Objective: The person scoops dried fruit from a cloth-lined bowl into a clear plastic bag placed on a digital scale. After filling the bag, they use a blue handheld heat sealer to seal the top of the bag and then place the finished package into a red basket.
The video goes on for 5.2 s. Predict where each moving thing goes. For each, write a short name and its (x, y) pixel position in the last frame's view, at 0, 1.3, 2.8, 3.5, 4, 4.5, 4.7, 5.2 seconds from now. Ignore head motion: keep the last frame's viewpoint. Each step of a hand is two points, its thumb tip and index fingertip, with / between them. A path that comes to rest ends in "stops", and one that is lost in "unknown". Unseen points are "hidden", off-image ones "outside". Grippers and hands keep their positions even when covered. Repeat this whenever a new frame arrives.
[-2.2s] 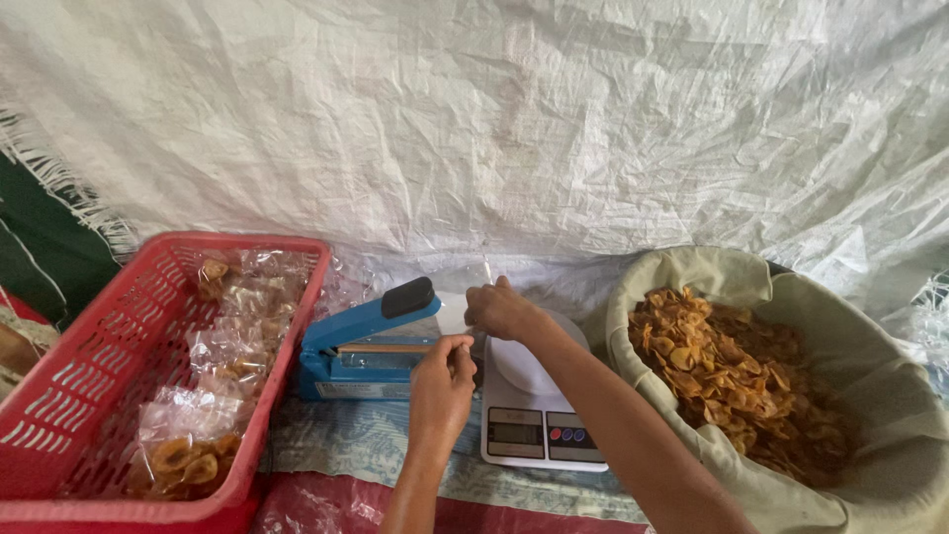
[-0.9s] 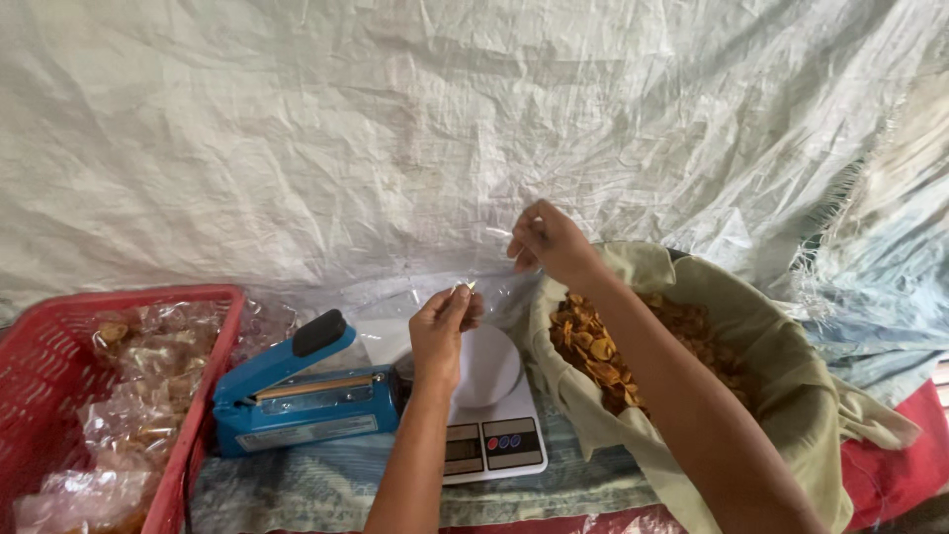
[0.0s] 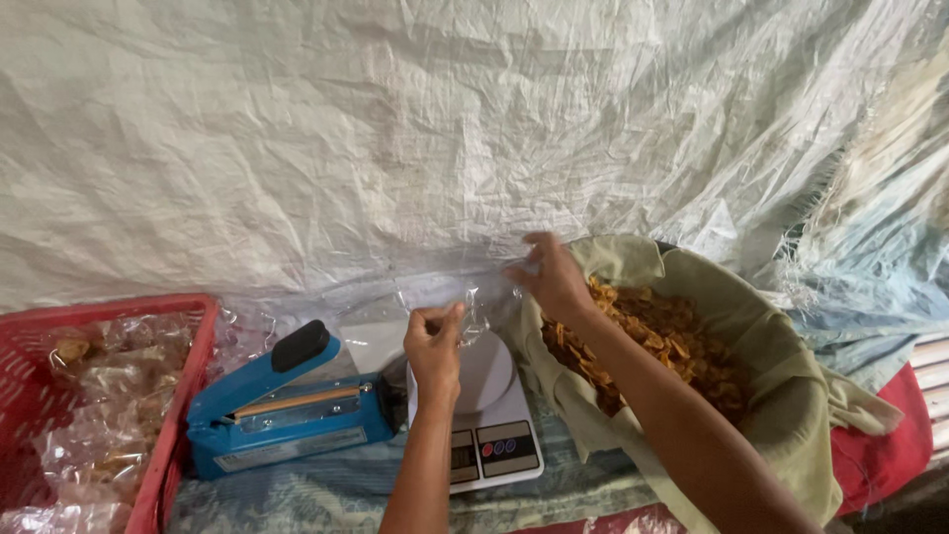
clear plastic bag: (467, 304) (479, 311) (483, 317) (489, 322) (492, 319) (506, 316) (525, 318) (507, 301)
left hand: (459, 306)/(449, 317) (475, 334)/(479, 322) (469, 331)/(476, 308) (477, 331)/(483, 308) (479, 335)/(487, 304) (517, 347)/(501, 330) (523, 342)/(522, 331) (516, 329)/(516, 321)
right hand: (511, 268)/(528, 243) (510, 320)/(503, 318) (575, 308)/(578, 308) (557, 312)/(559, 309) (490, 326)/(480, 318) (531, 308)/(525, 322) (539, 292)/(526, 294) (606, 368)/(587, 323)

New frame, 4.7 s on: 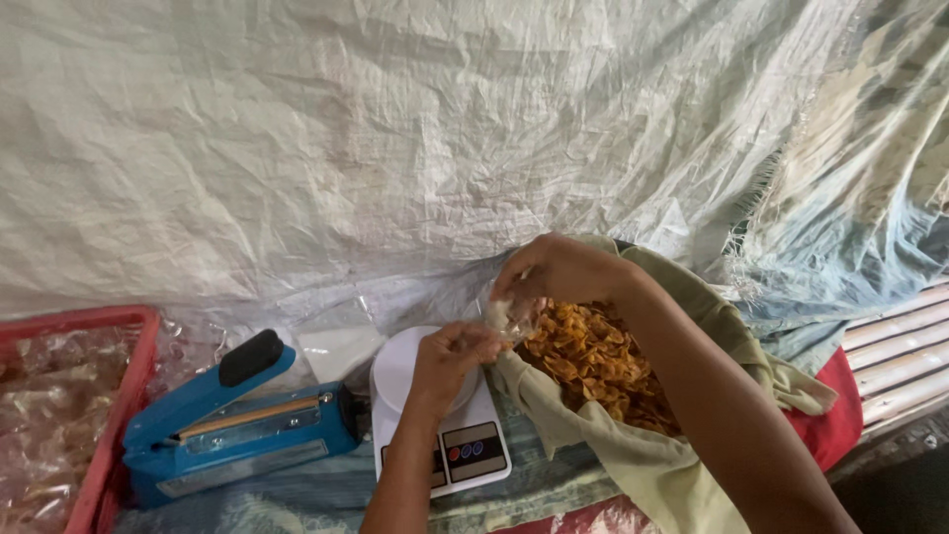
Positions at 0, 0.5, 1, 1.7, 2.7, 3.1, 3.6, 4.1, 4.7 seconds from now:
clear plastic bag: (495, 320) (476, 304) (481, 301) (487, 306) (492, 308) (497, 309) (498, 308) (495, 316) (492, 303)
left hand: (493, 345)/(492, 334) (487, 332)/(486, 324) (485, 329)/(481, 323) (493, 335)/(490, 327) (507, 342)/(506, 332) (501, 338)/(502, 326) (502, 337)/(501, 325) (509, 347)/(504, 326) (498, 332)/(498, 316)
right hand: (510, 294)/(497, 296) (575, 367)/(555, 323) (592, 312)/(580, 295) (568, 320)/(571, 313) (524, 284)/(510, 275) (596, 354)/(567, 330) (584, 328)/(583, 326) (507, 296)/(504, 286) (546, 261)/(541, 259)

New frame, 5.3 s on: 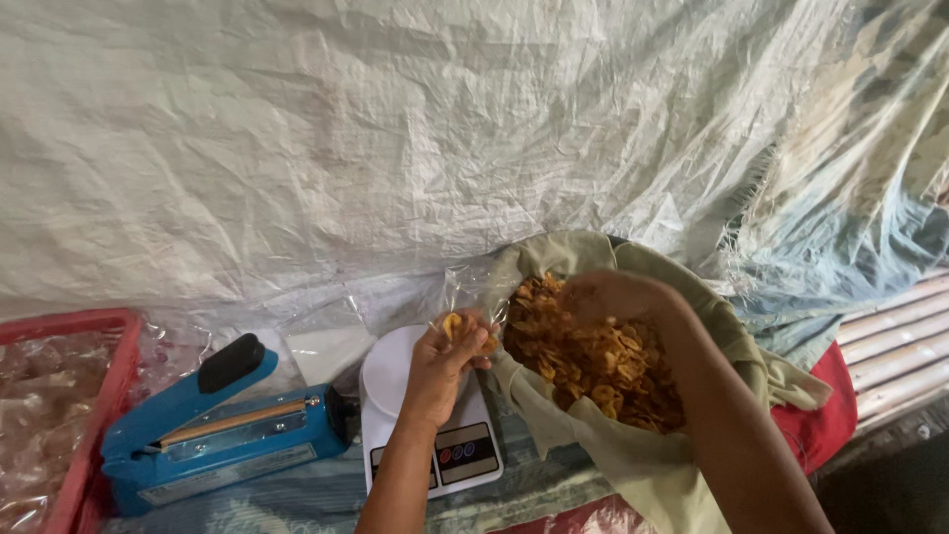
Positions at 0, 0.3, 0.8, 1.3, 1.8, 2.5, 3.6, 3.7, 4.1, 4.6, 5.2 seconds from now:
clear plastic bag: (472, 306) (471, 305) (471, 308) (484, 305) (480, 320) (502, 314) stops
left hand: (482, 332)/(479, 317) (481, 331)/(479, 318) (480, 332)/(479, 317) (490, 341)/(488, 318) (486, 335)/(484, 319) (495, 346)/(495, 328) (502, 351)/(495, 317) (501, 349)/(491, 316) (495, 343)/(493, 322) stops
right hand: (574, 322)/(559, 309) (587, 291)/(579, 287) (562, 319)/(558, 320) (525, 260)/(521, 253) (498, 309)/(504, 296) (523, 285)/(519, 275) (509, 291)/(515, 286) (511, 286)/(512, 283) (521, 299)/(529, 290) (604, 357)/(607, 349) (621, 353)/(621, 352)

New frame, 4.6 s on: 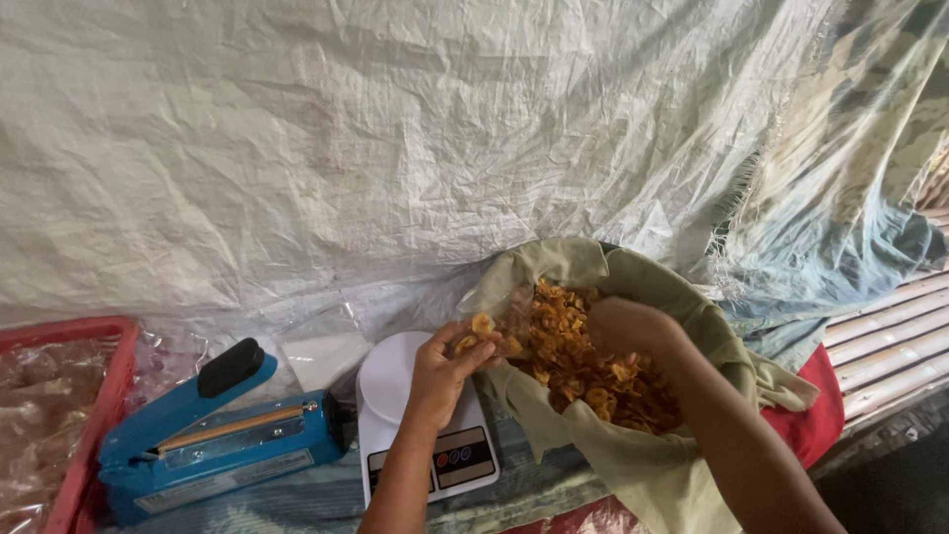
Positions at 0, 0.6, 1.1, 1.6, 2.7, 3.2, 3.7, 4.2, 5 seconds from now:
right hand: (595, 360)/(598, 353) (612, 356)/(611, 355) (608, 356)/(607, 360) (517, 289)/(520, 287) (596, 394)/(590, 383) (566, 365)/(548, 310) (581, 325)/(555, 296) (606, 336)/(600, 330) (582, 307)/(582, 299)

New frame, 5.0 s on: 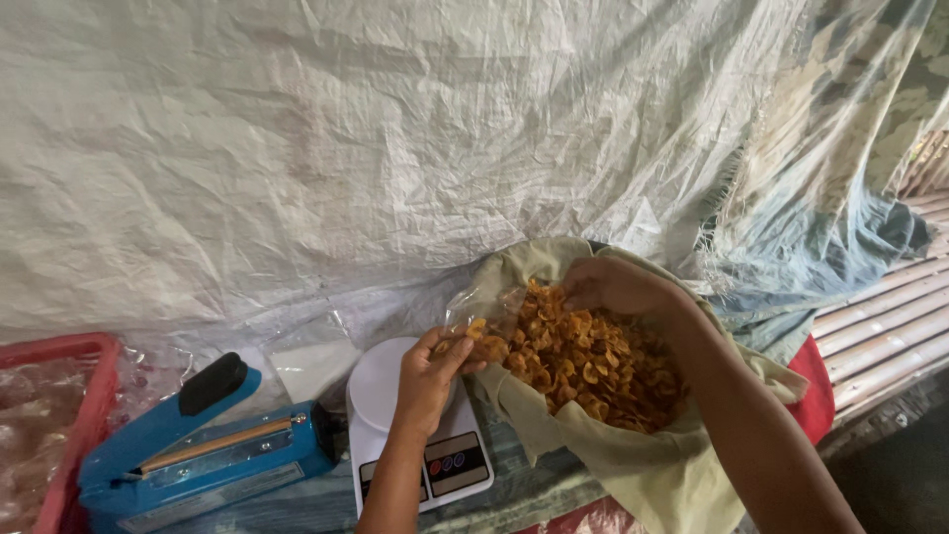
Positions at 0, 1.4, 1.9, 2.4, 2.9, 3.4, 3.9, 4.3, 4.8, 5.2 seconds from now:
dried fruit slice: hidden hidden hidden hidden hidden hidden hidden (512, 264) (474, 320) hidden
left hand: (468, 342)/(472, 333) (490, 362)/(487, 339) (482, 351)/(483, 336) (460, 339)/(460, 327) (461, 339)/(460, 327) (461, 342)/(461, 331) (464, 341)/(463, 328) (473, 346)/(474, 327) (476, 345)/(473, 329) (468, 339)/(468, 326)
right hand: (565, 309)/(566, 300) (491, 292)/(466, 238) (533, 275)/(552, 283) (568, 326)/(564, 310) (527, 380)/(495, 344) (537, 305)/(539, 297) (549, 292)/(550, 284) (523, 273)/(520, 262) (500, 293)/(486, 286) (583, 401)/(543, 383)

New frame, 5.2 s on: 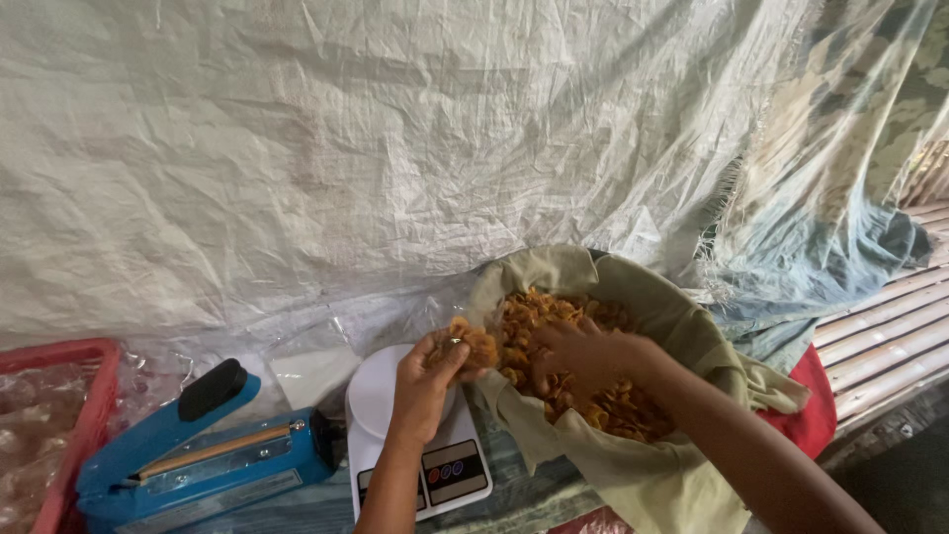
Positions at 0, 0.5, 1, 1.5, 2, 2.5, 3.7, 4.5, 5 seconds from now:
left hand: (465, 346)/(466, 333) (462, 344)/(463, 330) (466, 346)/(467, 332) (466, 348)/(467, 336) (473, 353)/(473, 339) (477, 354)/(475, 335) (466, 347)/(472, 327) (473, 371)/(472, 330) (464, 354)/(461, 330)
right hand: (582, 409)/(541, 391) (561, 362)/(531, 359) (547, 313)/(527, 283) (571, 335)/(572, 338) (566, 283)/(576, 278) (500, 314)/(498, 305) (521, 260)/(526, 250) (472, 294)/(470, 293) (571, 289)/(562, 286)

